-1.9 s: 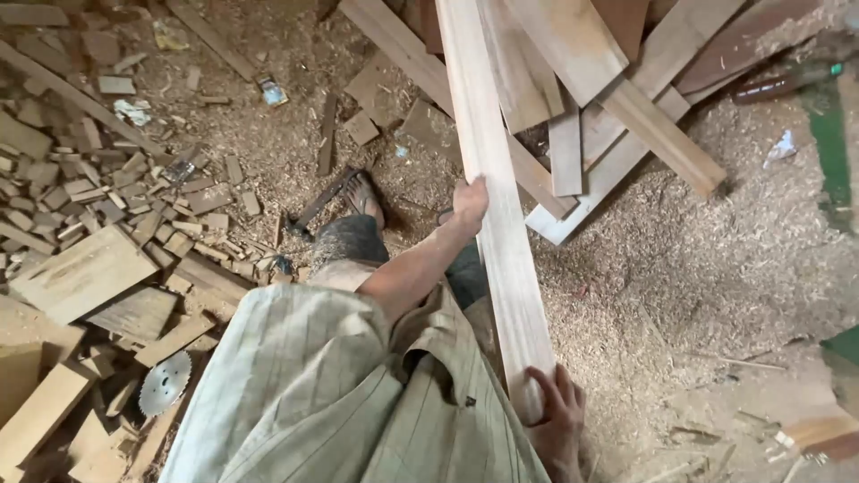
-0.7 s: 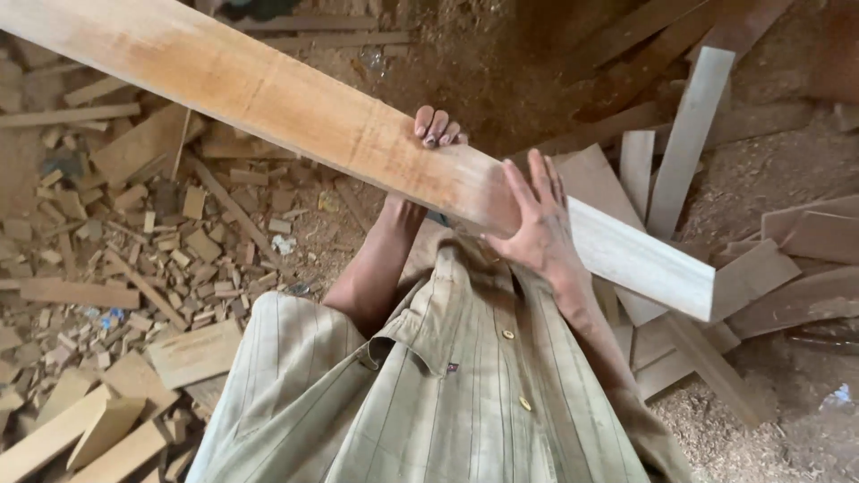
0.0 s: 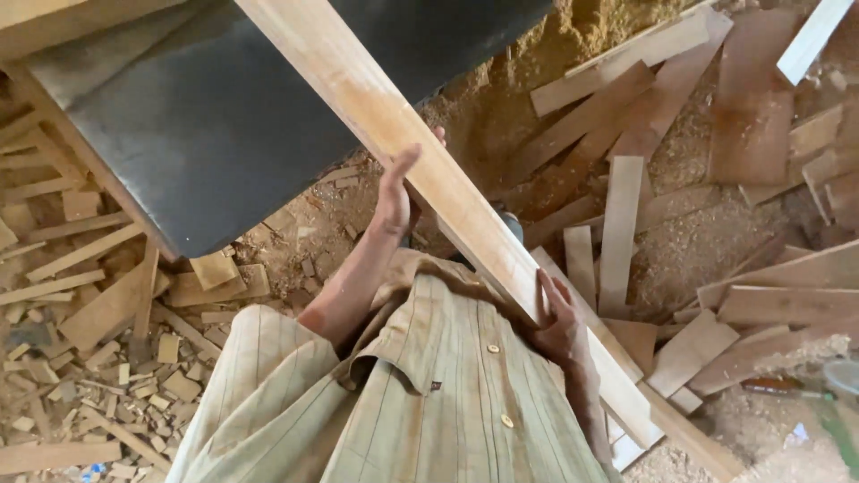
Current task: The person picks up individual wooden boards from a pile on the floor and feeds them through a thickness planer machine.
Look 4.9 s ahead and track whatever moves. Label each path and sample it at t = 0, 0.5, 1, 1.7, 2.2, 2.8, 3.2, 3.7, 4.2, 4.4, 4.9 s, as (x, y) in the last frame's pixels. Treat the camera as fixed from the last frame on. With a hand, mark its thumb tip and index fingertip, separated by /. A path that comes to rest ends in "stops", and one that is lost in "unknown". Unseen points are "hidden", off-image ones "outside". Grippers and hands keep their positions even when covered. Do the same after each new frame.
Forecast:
long pale board with orange patch: (436, 181) (547, 115) (620, 226) (627, 242) stops
long pale wooden board: (580, 263) (580, 263) (580, 263) (580, 263) (580, 263) (580, 263) (580, 263) (566, 254) (653, 259) (584, 275) (652, 211)
short wide pale board with orange stain: (595, 326) (595, 326) (595, 326) (595, 326) (595, 326) (554, 255) (551, 255) (516, 315) (584, 418) stops
short reddish-brown board: (634, 342) (634, 342) (634, 342) (634, 342) (548, 335) (612, 304) stops
left hand: (419, 143)/(419, 123) (649, 31)/(610, 40) (567, 239)/(555, 243) (501, 196)/(515, 187) (512, 210)/(523, 212) (569, 218)/(567, 209) (563, 228)/(558, 214) (563, 237)/(558, 232) (613, 207)/(610, 199) (619, 215)/(617, 203) (495, 91)/(519, 89)
right hand: (508, 320)/(537, 270) (576, 242)/(610, 206) (545, 243)/(558, 261) (493, 297)/(489, 297) (491, 315)/(485, 313) (483, 358)/(477, 359) (527, 249)/(507, 250) (514, 338)/(508, 340) (560, 341)/(549, 341) (578, 307)/(557, 297) (628, 239)/(633, 222)

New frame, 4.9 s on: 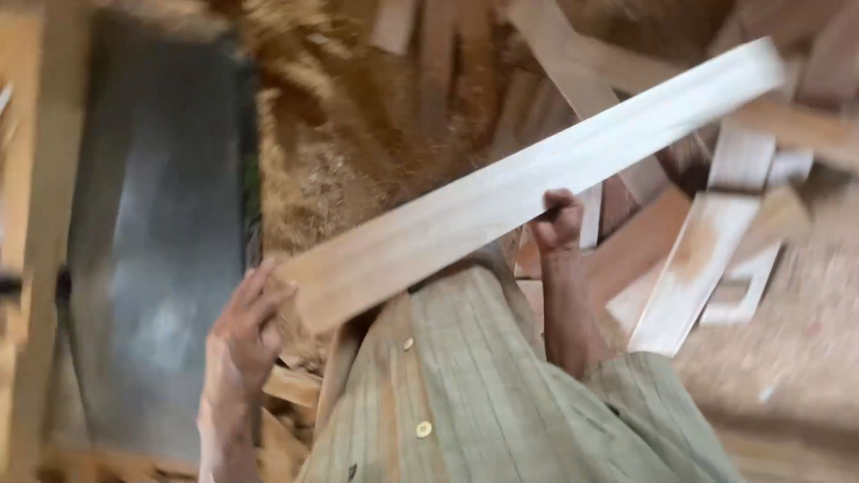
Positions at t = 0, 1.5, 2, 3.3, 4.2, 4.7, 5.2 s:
long pale wooden board: (530, 185) outside outside (74, 183) (92, 237) (92, 226) (95, 240)
left hand: (280, 309)/(293, 288) (254, 170)/(238, 176) (187, 98)/(143, 168) (89, 164)/(89, 210) (97, 266)/(92, 297) (103, 262)/(97, 284) unknown
right hand: (546, 193)/(541, 163) outside outside (137, 79)/(85, 86) (142, 198)/(87, 205) (139, 197)/(83, 202) (137, 203)/(88, 210)

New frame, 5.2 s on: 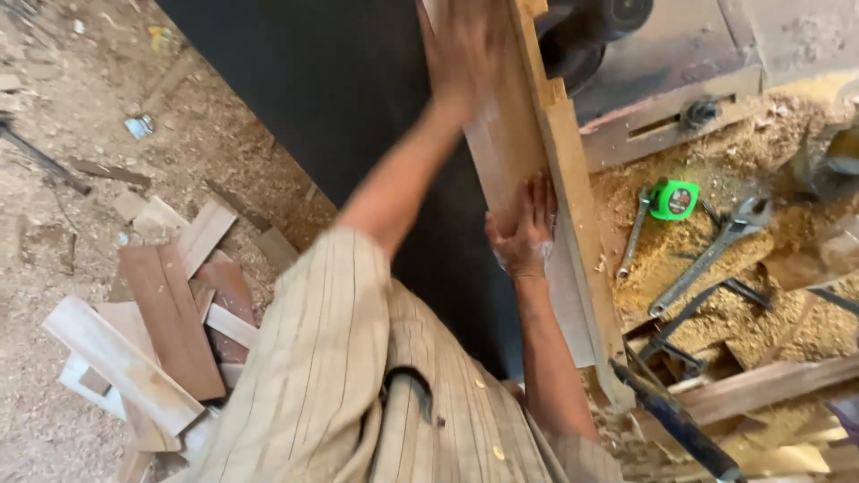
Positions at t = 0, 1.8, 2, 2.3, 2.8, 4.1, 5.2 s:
long pale wooden board: (510, 141) (478, 55) (474, 19) outside outside (464, 317) (559, 313)
right hand: (494, 206)/(528, 176) (456, 101)/(487, 72) (446, 67)/(479, 32) (442, 44)/(473, 5) (350, 11)/outside (506, 416)/(498, 418) (547, 370)/(558, 363)

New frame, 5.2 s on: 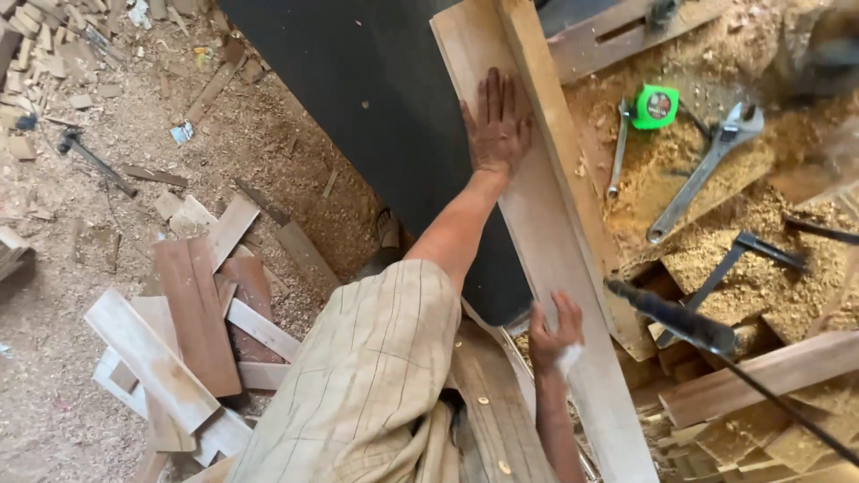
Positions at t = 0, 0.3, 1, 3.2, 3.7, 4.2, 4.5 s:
long pale wooden board: (550, 241) (530, 192) (495, 120) (444, 42) (465, 39) outside outside
left hand: (526, 115)/(508, 76) (515, 82)/(495, 41) outside outside unknown
right hand: (543, 304)/(554, 294) (523, 261)/(549, 232) (476, 139)/(501, 106) (443, 46)/(457, 13) (427, 5)/outside outside (352, 26)/(339, 34)

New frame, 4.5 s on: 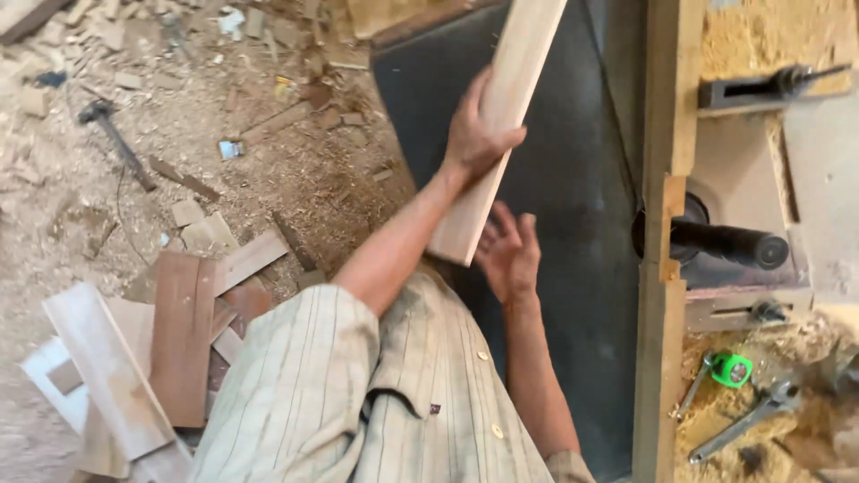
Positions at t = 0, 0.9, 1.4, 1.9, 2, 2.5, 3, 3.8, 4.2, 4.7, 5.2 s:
long pale wooden board: (507, 107) (110, 72) outside outside outside outside outside hidden hidden hidden hidden
long pale wooden board: hidden (293, 429) (293, 429) (293, 429) (293, 429) (293, 429) (293, 429) (293, 429) (295, 409) (276, 453) outside
left hand: (520, 134)/(488, 70) (72, 163)/(68, 160) outside (53, 220)/(79, 223) (53, 212)/(81, 214) (87, 194)/(117, 192) (250, 285)/(266, 277) (313, 425)/(309, 418) (361, 424)/(367, 412) (282, 462)/(292, 453) outside
right hand: (519, 215)/(497, 205) (151, 166)/(179, 171) outside outside outside outside (61, 300)/(65, 293) (213, 435)/(210, 422) (202, 418)/(197, 414) (210, 469)/(213, 473) outside

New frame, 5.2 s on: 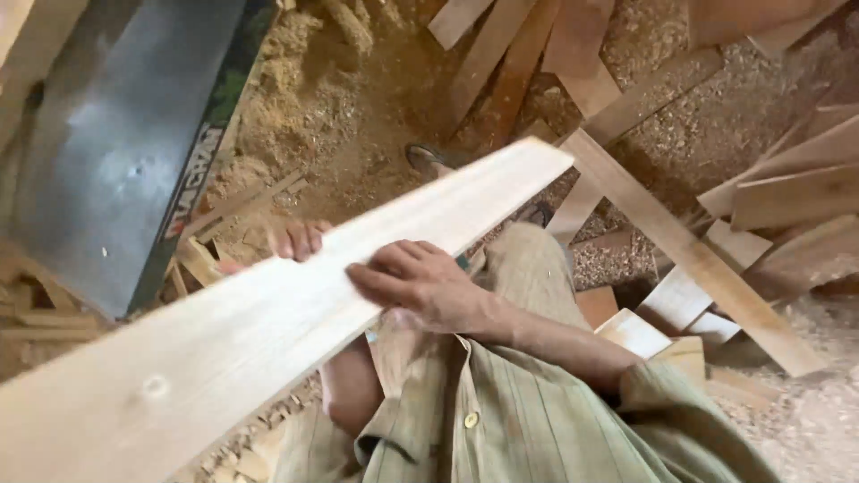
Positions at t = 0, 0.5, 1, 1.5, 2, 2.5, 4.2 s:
long pale wooden board: (275, 329) (256, 209) (311, 25) outside outside outside (144, 62)
left hand: (230, 261)/(286, 251) (223, 228)/(233, 230) (237, 80)/(267, 96) outside outside (103, 17)/(77, 49) unknown
right hand: (378, 293)/(359, 259) (358, 98)/(329, 87) outside outside outside outside (168, 39)/(114, 18)

